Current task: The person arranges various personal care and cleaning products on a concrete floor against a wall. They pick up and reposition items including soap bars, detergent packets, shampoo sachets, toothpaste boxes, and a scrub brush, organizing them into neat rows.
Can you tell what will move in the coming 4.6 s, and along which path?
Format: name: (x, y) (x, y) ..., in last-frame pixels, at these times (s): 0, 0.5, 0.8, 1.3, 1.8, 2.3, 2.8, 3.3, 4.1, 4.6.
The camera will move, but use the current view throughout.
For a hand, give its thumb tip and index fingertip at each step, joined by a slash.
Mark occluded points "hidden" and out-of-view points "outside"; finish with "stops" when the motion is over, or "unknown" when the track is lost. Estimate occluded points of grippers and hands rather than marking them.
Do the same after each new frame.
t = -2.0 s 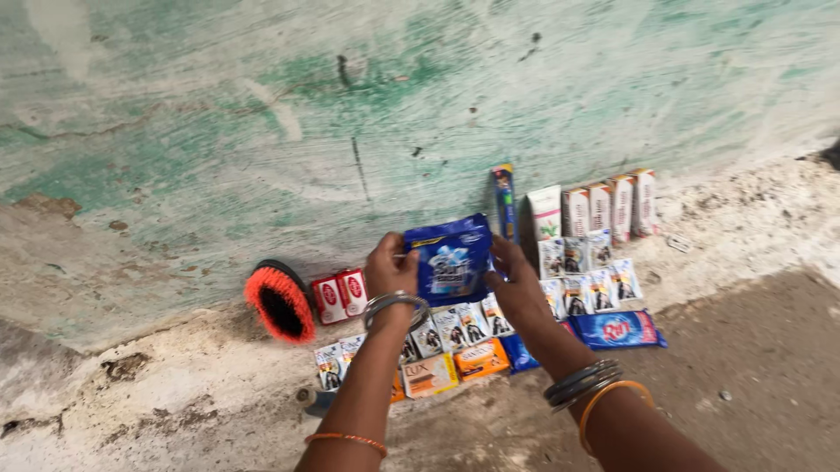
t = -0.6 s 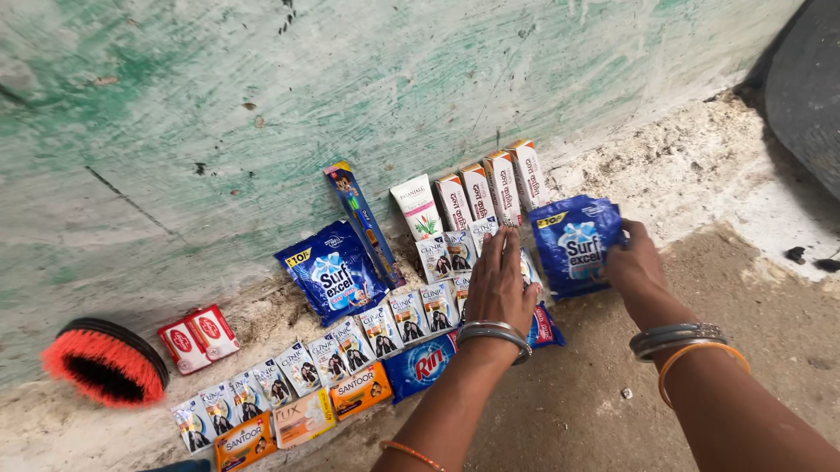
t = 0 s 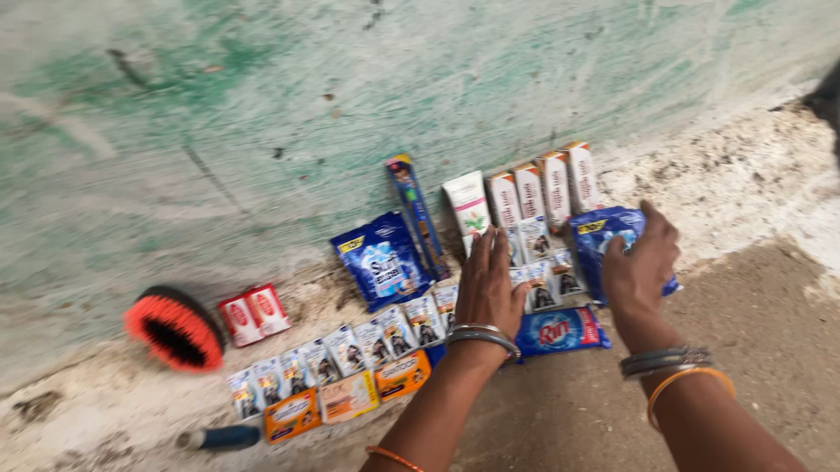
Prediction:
blue Surf Excel detergent packet: (381, 262) (377, 260) (378, 256) (354, 267) (498, 264) (637, 182) (643, 159) (614, 170) (624, 173) (624, 173)
left hand: (525, 286)/(498, 231) (371, 295)/(342, 263) (358, 269)/(337, 261) (330, 268)/(327, 274) (465, 253)/(455, 252) (589, 236)/(575, 172) (571, 235)/(558, 168) (569, 238)/(556, 170) (344, 301)/(307, 249) (331, 324)/(292, 293)
right hand: (613, 238)/(643, 203) (401, 288)/(400, 247) (389, 286)/(389, 243) (395, 282)/(402, 238) (533, 268)/(529, 260) (679, 180)/(680, 183) (673, 158)/(675, 158) (625, 183)/(658, 154) (379, 267)/(386, 227) (367, 301)/(365, 269)

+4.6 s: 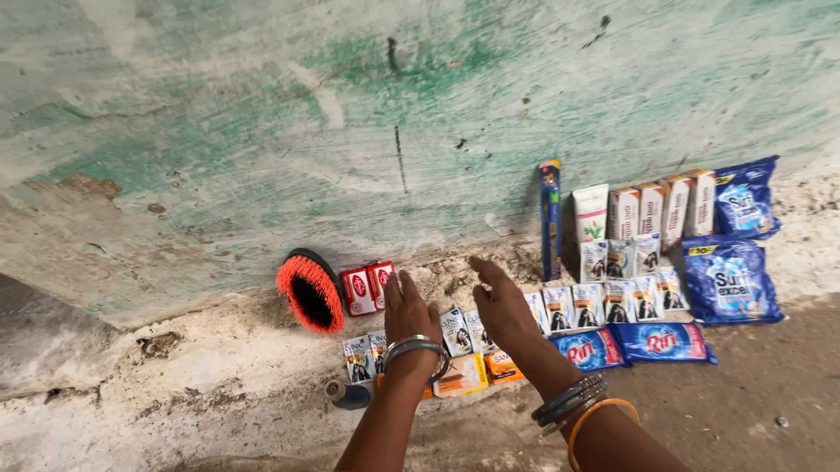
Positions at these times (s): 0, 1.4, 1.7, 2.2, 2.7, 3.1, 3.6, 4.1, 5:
red Lifebuoy soap bar: (382, 283) (475, 261) (489, 259) stops
blue Rin detergent bar: (584, 351) (584, 351) (584, 351) (584, 351) (584, 351) (584, 351) (563, 354) (521, 319) (413, 281)
left hand: (432, 307)/(399, 272) (462, 297)/(464, 256) (485, 298)/(475, 253) (481, 297)/(469, 251) (507, 308)/(498, 260) (545, 356)/(538, 306) (536, 367)/(533, 318) (505, 312)/(495, 289) (395, 302)/(380, 279)
right hand: (477, 289)/(474, 259) (485, 266)/(493, 256) (504, 280)/(503, 248) (513, 289)/(509, 244) (537, 307)/(529, 261) (579, 361)/(571, 314) (581, 366)/(558, 333) (540, 340)/(527, 293) (448, 300)/(448, 261)

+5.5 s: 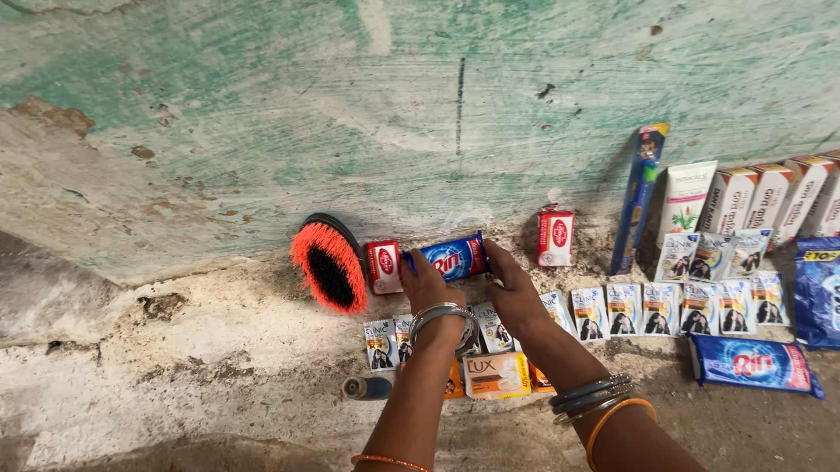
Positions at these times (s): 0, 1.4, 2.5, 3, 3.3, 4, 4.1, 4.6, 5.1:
red Lifebuoy soap bar: (555, 237) (564, 228) (576, 244) (640, 352) (652, 369) (622, 364) stops
blue Rin detergent bar: (753, 364) (753, 364) (753, 364) (753, 364) (753, 364) (737, 350) (737, 351) (699, 315) (551, 251)
left hand: (449, 290)/(408, 247) (538, 281)/(533, 229) (549, 292)/(548, 239) (632, 377)/(617, 338) (620, 377)/(617, 330) (682, 376)/(659, 320) (688, 377)/(661, 323) (642, 329)/(626, 278) (506, 278)/(498, 227)
right hand: (484, 288)/(485, 240) (557, 293)/(562, 243) (597, 321)/(599, 252) (671, 388)/(658, 360) (654, 404)/(636, 379) (737, 384)/(758, 336) (737, 383)/(754, 335) (723, 357)/(729, 315) (584, 300)/(575, 250)

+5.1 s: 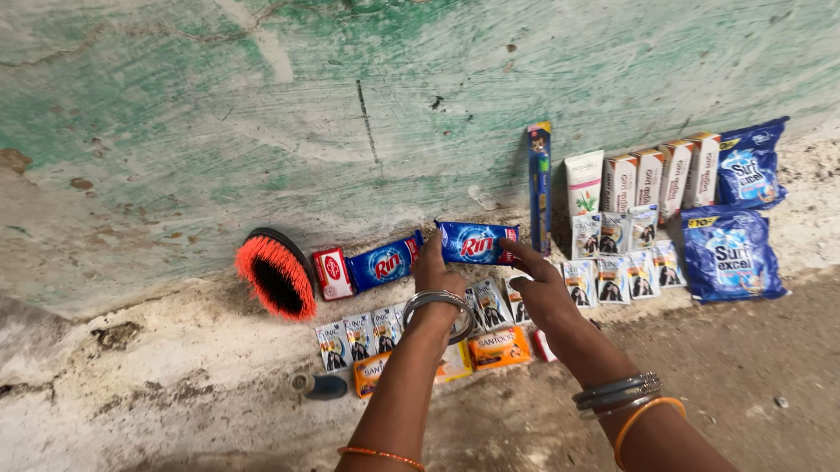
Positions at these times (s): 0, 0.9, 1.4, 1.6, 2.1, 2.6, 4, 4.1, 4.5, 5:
red Lifebuoy soap bar: (542, 345) (542, 345) (542, 345) (555, 342) (549, 344) (511, 287) (490, 262) stops
blue Rin detergent bar: (476, 244) (462, 232) stops
orange Santoor soap bar: (499, 349) (499, 349) (499, 349) (514, 346) (517, 349) (458, 285) (436, 276) stops
cream and yellow Lux soap bar: (453, 362) (453, 362) (453, 362) (453, 362) (453, 362) (453, 362) (453, 362) (453, 362) (446, 365) (419, 312)
left hand: (447, 274)/(436, 227) (454, 284)/(436, 237) (512, 348)/(500, 297) (507, 353)/(507, 311) (504, 355)/(508, 326) (446, 290)/(453, 262) (437, 332)/(426, 291) (431, 345)/(417, 310) (444, 384)/(418, 348) (417, 331)/(397, 303)
right hand: (512, 286)/(501, 241) (511, 279)/(487, 228) (570, 354)/(542, 309) (572, 361)/(542, 315) (576, 361)/(546, 320) (523, 312)/(513, 270) (482, 327)/(480, 287) (483, 345)/(484, 306) (485, 375)/(485, 337) (462, 327)/(456, 289)

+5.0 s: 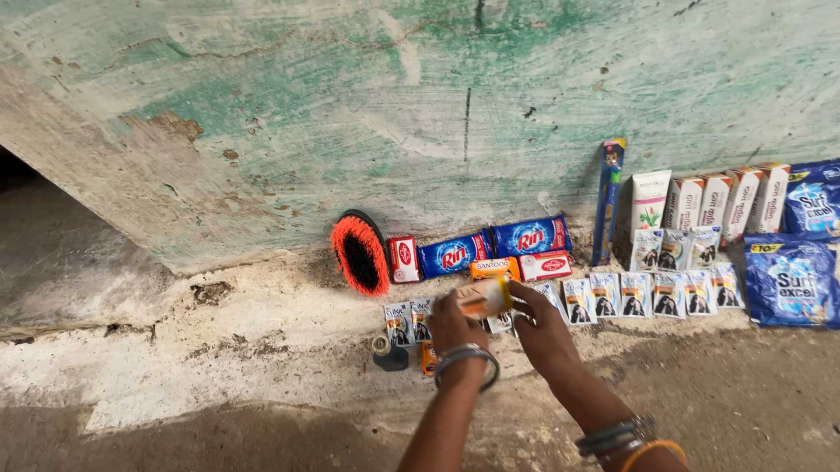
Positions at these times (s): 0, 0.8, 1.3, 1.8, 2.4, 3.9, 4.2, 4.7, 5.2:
orange Santoor soap bar: (429, 358) (429, 358) (429, 358) (429, 358) (429, 358) (429, 358) (429, 358) (429, 358) (451, 354)
cream and yellow Lux soap bar: (480, 299) (439, 279) stops
orange and black scrub brush: (361, 254) (361, 254) (361, 254) (355, 245) (362, 225) (665, 355) (668, 349) (710, 348) (710, 348)
left hand: (470, 320)/(454, 292) (434, 302)/(412, 274) (441, 291)/(420, 254) (394, 262)/(342, 247) (391, 244)/(338, 227) (606, 350)/(602, 307) (629, 343)/(619, 296) (548, 335)/(541, 289) (449, 372)/(423, 335)
right hand: (515, 319)/(510, 285) (471, 288)/(464, 272) (485, 284)/(478, 262) (453, 277)/(436, 244) (441, 268)/(426, 236) (655, 388)/(634, 322) (656, 367)/(637, 323) (641, 341)/(623, 304) (487, 377)/(470, 338)

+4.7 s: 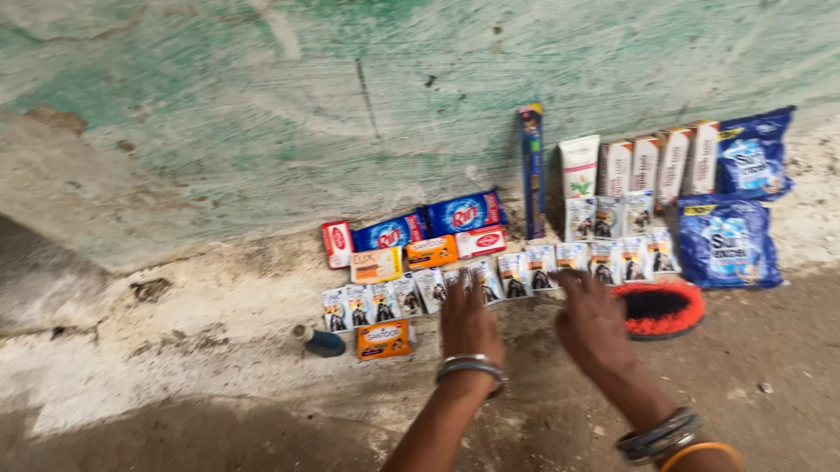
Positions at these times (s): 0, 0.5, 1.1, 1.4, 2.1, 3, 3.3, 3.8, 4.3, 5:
orange Santoor soap bar: (383, 340) (385, 337) (392, 314) (346, 271) (314, 270) (328, 280) stops
small blue bottle: (320, 342) (320, 342) (320, 342) (321, 346) (321, 356) (324, 390) stops
left hand: (482, 313)/(473, 268) (393, 355)/(367, 320) (401, 333)/(373, 296) (344, 290)/(328, 253) (315, 283)/(301, 251) (332, 270)/(324, 242) (341, 270)/(337, 237) (331, 271)/(328, 224) (331, 280)/(341, 233) (357, 270)/(342, 231)
right hand: (573, 314)/(557, 278) (427, 358)/(411, 320) (426, 339)/(412, 298) (371, 291)/(365, 256) (337, 268)/(336, 255) (346, 253)/(347, 235) (339, 252)/(339, 232) (344, 257)/(342, 232) (386, 258)/(377, 234) (388, 281)/(381, 234)

